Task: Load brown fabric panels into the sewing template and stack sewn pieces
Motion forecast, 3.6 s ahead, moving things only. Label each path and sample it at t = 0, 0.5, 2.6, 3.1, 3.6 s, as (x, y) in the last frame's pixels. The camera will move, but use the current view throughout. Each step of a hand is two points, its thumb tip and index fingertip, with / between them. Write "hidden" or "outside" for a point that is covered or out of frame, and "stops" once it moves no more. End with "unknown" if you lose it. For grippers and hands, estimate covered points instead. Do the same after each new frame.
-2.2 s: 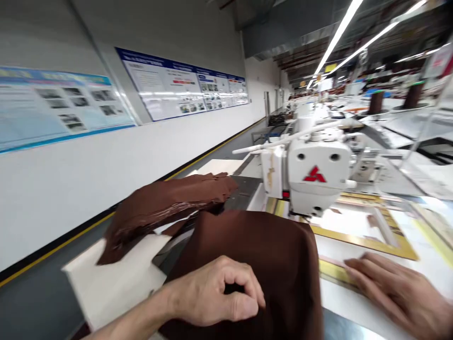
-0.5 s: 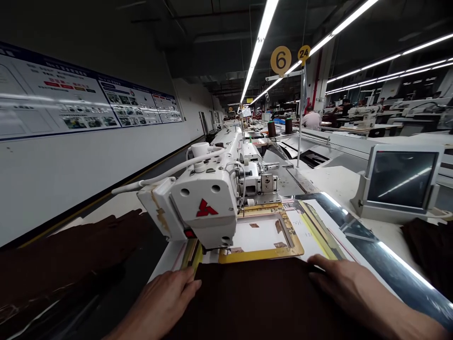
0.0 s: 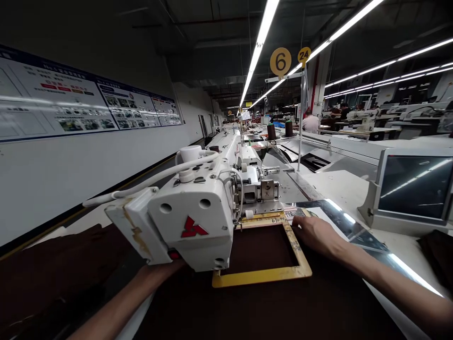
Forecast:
large brown fabric panel: (258, 288) (259, 274) (264, 275) (244, 284) (266, 277)
right hand: (295, 224)/(294, 228) (318, 245)/(310, 242) outside/(321, 301) unknown

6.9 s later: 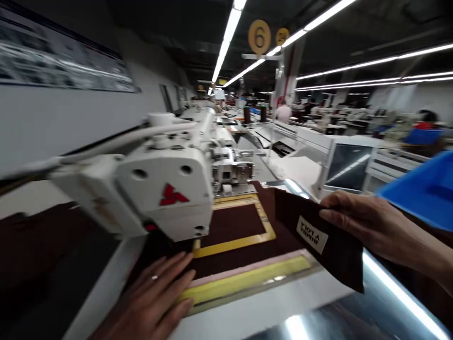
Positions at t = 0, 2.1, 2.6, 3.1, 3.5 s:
large brown fabric panel: (230, 242) (233, 254) (232, 256) stops
small brown fabric piece with white label: (319, 238) (235, 230) (234, 231) (233, 232) (217, 244)
left hand: (183, 302)/(193, 274) (188, 281)/(202, 260) (188, 279)/(202, 257) (190, 278)/(202, 257) (192, 278)/(201, 263)
right hand: (322, 216)/(321, 215) (216, 221)/(213, 218) unknown

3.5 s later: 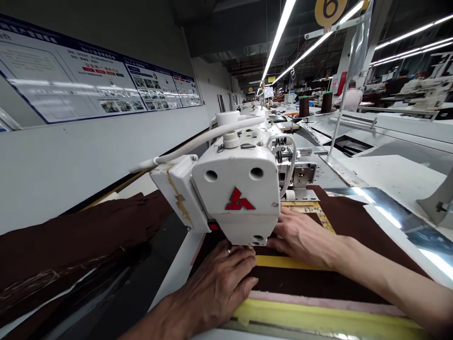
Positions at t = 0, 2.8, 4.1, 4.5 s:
small brown fabric piece with white label: (276, 250) (267, 235) (273, 240) (273, 239)
left hand: (252, 279)/(261, 267) (247, 245)/(251, 233) (251, 276)/(259, 252) (247, 277)/(258, 255)
right hand: (268, 240)/(267, 236) (264, 248)/(263, 230) (263, 250)/(258, 233) (263, 249)/(259, 234)

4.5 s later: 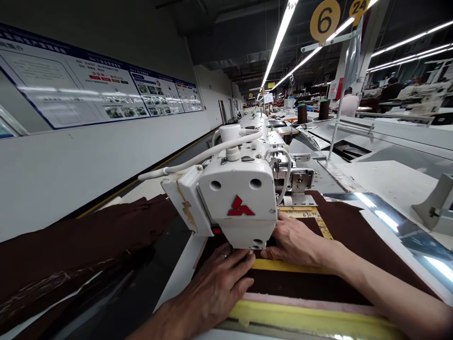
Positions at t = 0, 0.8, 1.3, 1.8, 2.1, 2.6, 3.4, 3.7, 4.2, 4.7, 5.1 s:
large brown fabric panel: (297, 279) (296, 280) (296, 281) (296, 278) (299, 277) (297, 275) (305, 302) (310, 321) outside (369, 337) (341, 333)
small brown fabric piece with white label: (273, 244) (277, 244) (276, 244) (275, 242) (275, 239) (274, 238) (274, 257) (274, 266) (278, 285) (278, 295) (295, 295)
left hand: (248, 280)/(259, 259) (244, 285)/(254, 267) (243, 284)/(255, 267) (243, 282)/(256, 264) (243, 277)/(256, 261) (243, 282)/(254, 263) (241, 310)/(254, 286) (237, 328)/(254, 301) outside/(250, 331) outside/(263, 335) (256, 305)/(264, 283)
right hand: (264, 253)/(260, 238) (265, 255)/(258, 237) (264, 254)/(260, 239) (264, 251)/(259, 237) (263, 249)/(260, 235) (262, 250)/(260, 235) (263, 269)/(266, 251) (264, 280)/(264, 257) (264, 301)/(260, 266) (270, 310)/(263, 282) (274, 268)/(265, 256)

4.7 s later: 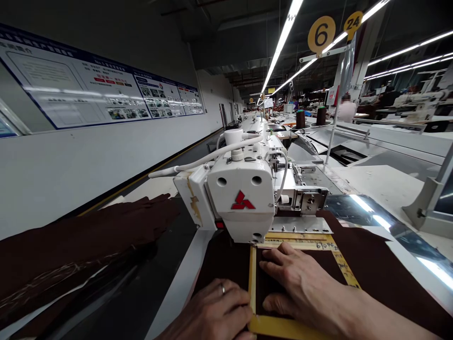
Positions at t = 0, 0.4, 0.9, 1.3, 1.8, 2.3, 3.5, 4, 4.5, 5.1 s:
large brown fabric panel: (354, 316) (331, 317) (322, 310) (319, 307) (322, 309) (327, 311) (318, 307) (318, 307) (325, 313) (322, 315)
small brown fabric piece with white label: (275, 286) (291, 286) (289, 286) (290, 286) (295, 284) stops
left hand: (253, 327)/(261, 319) (255, 294)/(263, 275) (257, 294)/(264, 277) (257, 291)/(265, 275) (256, 293)/(264, 277) (270, 300)/(270, 261) (261, 289)/(277, 284) (271, 293)/(282, 265) (268, 295)/(267, 257) (278, 300)/(267, 258)
right hand: (267, 299)/(261, 274) (272, 262)/(263, 252) (273, 254)/(271, 255) (274, 255)/(271, 258) (277, 248)/(275, 251) (321, 257)/(319, 257) (265, 248)/(273, 261) (265, 249)/(275, 261) (303, 243)/(291, 230) (298, 269)/(289, 254)

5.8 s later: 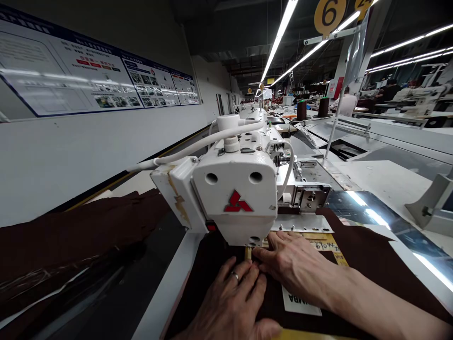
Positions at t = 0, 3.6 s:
large brown fabric panel: (326, 326) (317, 331)
left hand: (280, 328)/(267, 279) outside

